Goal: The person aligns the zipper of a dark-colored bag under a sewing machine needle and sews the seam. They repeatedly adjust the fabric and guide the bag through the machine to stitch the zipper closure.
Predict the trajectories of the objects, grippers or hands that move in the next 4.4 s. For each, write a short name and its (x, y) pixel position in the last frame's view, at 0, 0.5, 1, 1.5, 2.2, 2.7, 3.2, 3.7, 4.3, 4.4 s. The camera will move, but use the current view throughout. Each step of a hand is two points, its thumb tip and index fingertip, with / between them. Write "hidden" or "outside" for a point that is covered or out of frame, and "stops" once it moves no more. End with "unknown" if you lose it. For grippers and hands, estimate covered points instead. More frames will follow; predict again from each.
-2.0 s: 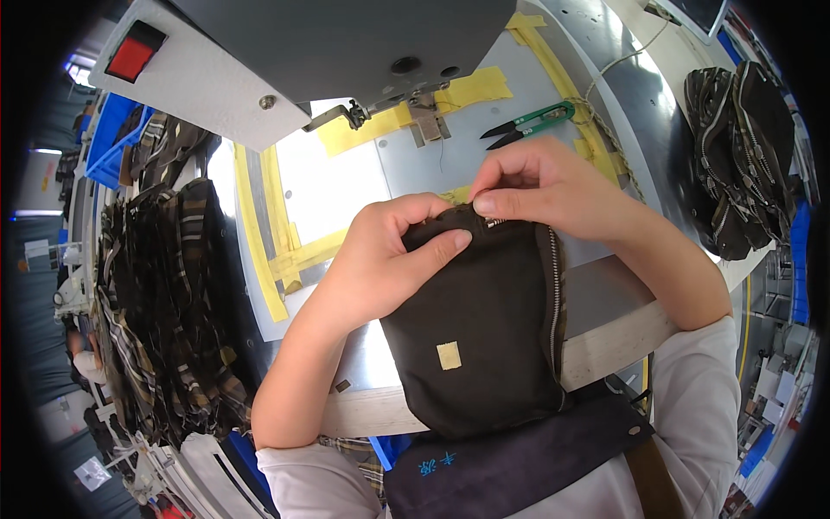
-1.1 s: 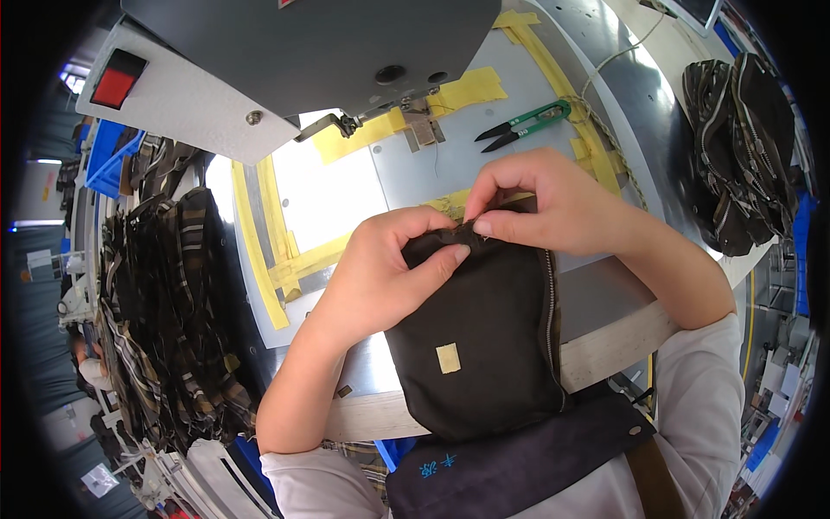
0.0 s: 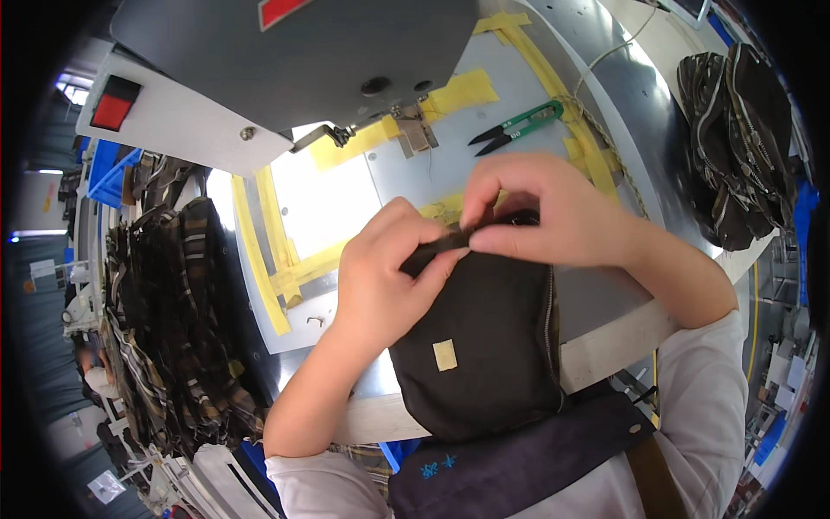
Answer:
dark zippered bag with yellow label: (476, 327) (460, 344) (478, 314) (429, 300) (498, 307) (507, 304) (499, 310) stops
green thread snips: (519, 127) (519, 127) (519, 127) (549, 118) (570, 112) stops
left hand: (450, 251)/(442, 242) (444, 295)/(453, 297) (390, 228)/(320, 182) (371, 268)/(366, 243) (423, 224)/(417, 191) (457, 229)/(447, 215) (433, 209)/(431, 203) (434, 219)/(431, 213) (423, 210)/(418, 206) (432, 216)/(427, 206)
right hand: (477, 239)/(475, 230) (506, 283)/(512, 279) (487, 289)/(462, 250) (543, 135)/(534, 111) (453, 207)/(436, 186) (456, 183)/(449, 177) (454, 191)/(448, 184) (462, 215)/(453, 200) (465, 234)/(459, 225) (465, 220)/(463, 209)

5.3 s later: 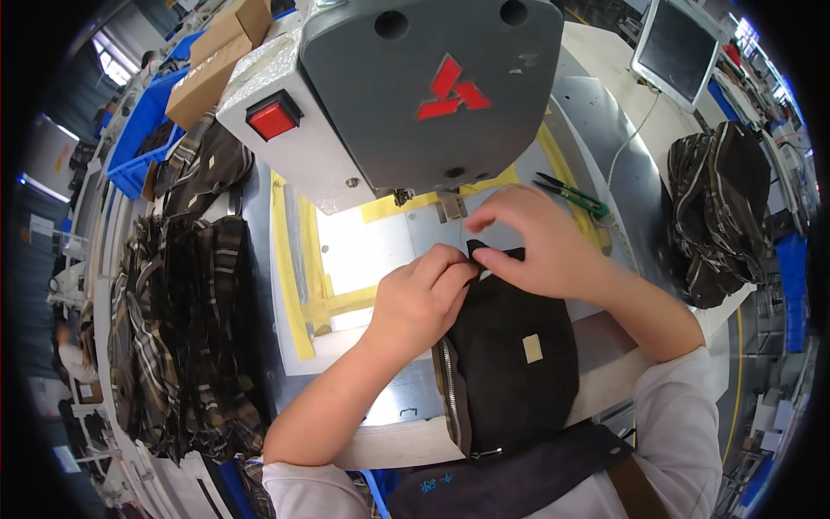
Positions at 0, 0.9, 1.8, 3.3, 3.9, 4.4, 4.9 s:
dark zippered bag with yellow label: (506, 350) (496, 355) (489, 361) stops
left hand: (462, 284)/(469, 271) (456, 292)/(462, 285) (458, 287)/(454, 274) (459, 278)/(453, 268) (460, 289)/(458, 277) (459, 297)/(454, 291) (468, 292)/(458, 284)
right hand: (482, 251)/(484, 237) (484, 275)/(490, 270) (488, 289)/(491, 284) (485, 270)/(493, 260) (485, 284)/(483, 268) (497, 306)/(503, 307) (482, 286)/(486, 270)

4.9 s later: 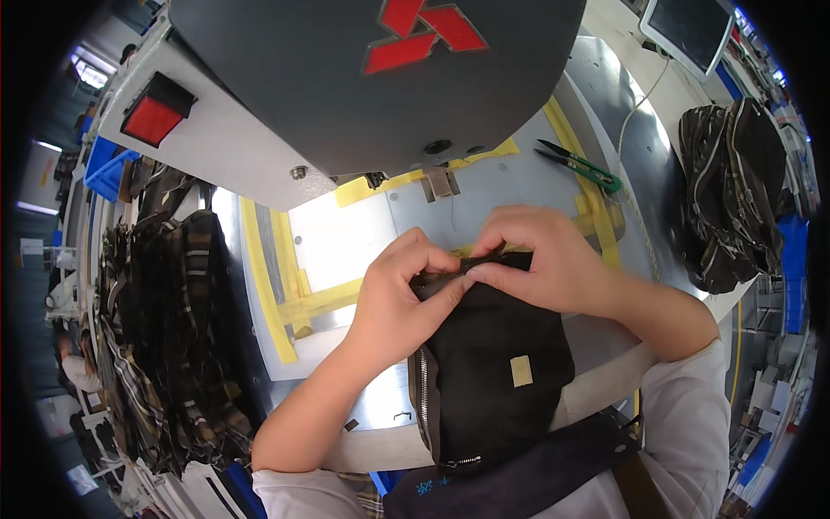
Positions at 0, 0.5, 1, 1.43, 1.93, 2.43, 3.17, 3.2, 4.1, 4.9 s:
dark zippered bag with yellow label: (490, 359) (490, 358) (491, 354) (488, 354) (482, 329) (484, 306) (488, 309) (488, 308) (496, 307) (496, 308)
left hand: (463, 282)/(451, 274) (466, 284)/(444, 280) (457, 279)/(449, 273) (459, 278)/(446, 274) (421, 210)/(412, 213) (417, 183)/(410, 183) (410, 208)/(437, 192) (409, 209)/(436, 193) (450, 226)/(450, 189) (452, 230)/(449, 190)
right hand: (479, 277)/(483, 257) (475, 271)/(478, 253) (479, 267)/(484, 257) (475, 264)/(482, 254) (453, 204)/(466, 197) (463, 180)/(462, 178) (459, 177)/(458, 178) (458, 176)/(458, 177) (453, 166)/(461, 154) (474, 189)/(468, 178)

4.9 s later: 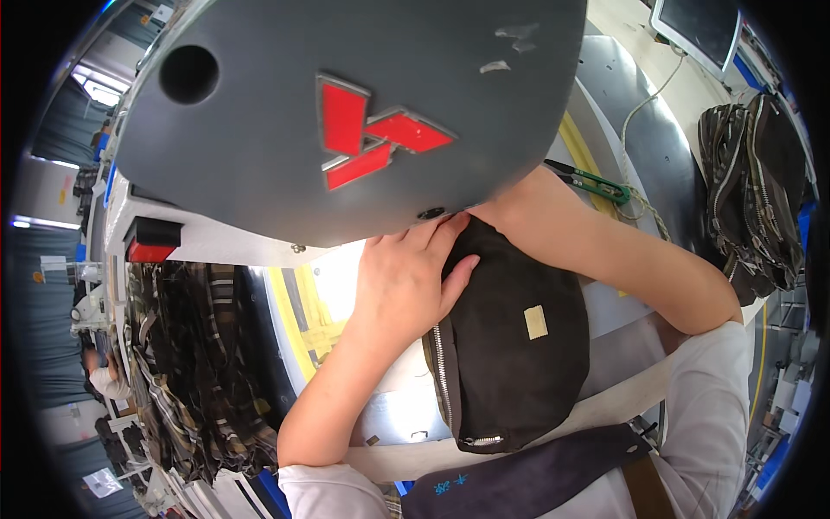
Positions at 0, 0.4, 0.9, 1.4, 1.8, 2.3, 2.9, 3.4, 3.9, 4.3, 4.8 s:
left hand: (465, 259)/(460, 219) (444, 267)/(446, 227) (453, 263)/(452, 222) (451, 266)/(449, 230) (451, 267)/(450, 230) (448, 263)/(447, 226) (445, 251)/(440, 216) (448, 253)/(445, 215) (447, 267)/(445, 229) (449, 266)/(448, 226) (448, 257)/(445, 221)
right hand: (486, 215)/(479, 204) (491, 235)/(485, 219) (494, 229)/(489, 216) (493, 238)/(493, 225) (495, 238)/(492, 224) (493, 234)/(489, 222) (492, 215)/(484, 199) (493, 217)/(486, 203) (494, 234)/(481, 213) (496, 231)/(481, 209) (495, 224)/(483, 204)

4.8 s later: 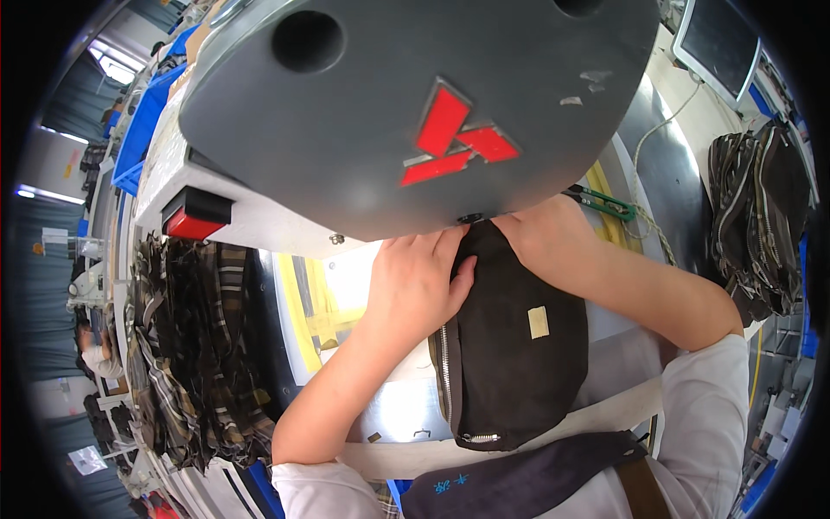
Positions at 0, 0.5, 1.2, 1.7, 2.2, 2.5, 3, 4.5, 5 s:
dark zippered bag with yellow label: (510, 335) (510, 331) (529, 341) (518, 401) (518, 401) (517, 401) (515, 403) (522, 399) (525, 391)
green thread snips: (602, 202) (602, 202) (602, 202) (612, 211) (533, 261) (523, 250) (515, 251) (573, 241) (573, 241)
left hand: (464, 261)/(465, 226) (463, 252)/(462, 221) (481, 235)/(462, 209) (478, 343)/(481, 323) (488, 343)/(484, 327) (487, 338)/(481, 324) (486, 341)/(478, 329) (494, 335)/(479, 321) (483, 321)/(471, 319)
right hand: (512, 233)/(502, 213) (511, 226)/(507, 213) (527, 235)/(517, 227) (595, 219)/(590, 195) (533, 276)/(548, 260) (523, 269)/(535, 250) (507, 270)/(525, 251) (500, 323)/(511, 315) (508, 319)/(511, 298)

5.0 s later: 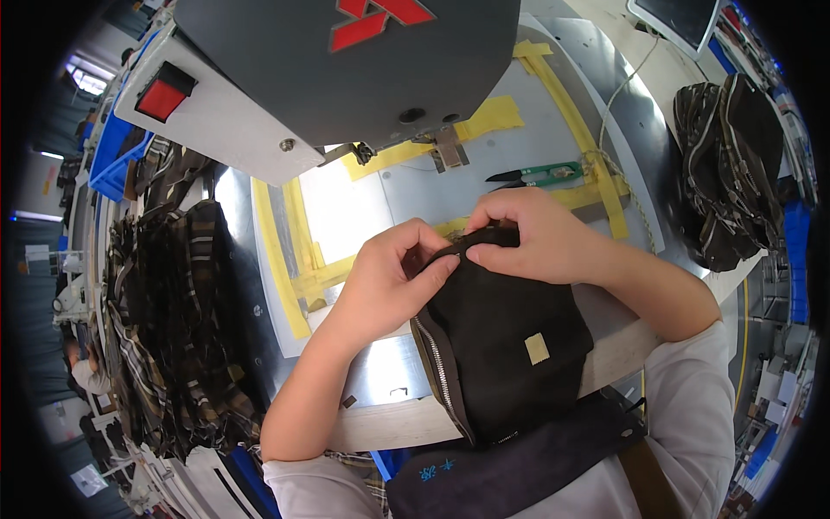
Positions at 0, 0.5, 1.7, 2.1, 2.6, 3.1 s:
dark zippered bag with yellow label: (503, 335) (503, 335) (491, 342) (473, 339) (457, 347) (476, 334)
left hand: (450, 263)/(439, 262) (455, 261)/(442, 252) (439, 269)/(432, 256) (429, 253)/(422, 242) (430, 260)/(426, 245) (400, 233)/(394, 220)
right hand: (476, 257)/(478, 237) (469, 255)/(474, 235) (453, 259)/(461, 254) (457, 236)/(464, 240) (460, 241)/(467, 260) (510, 242)/(482, 231)

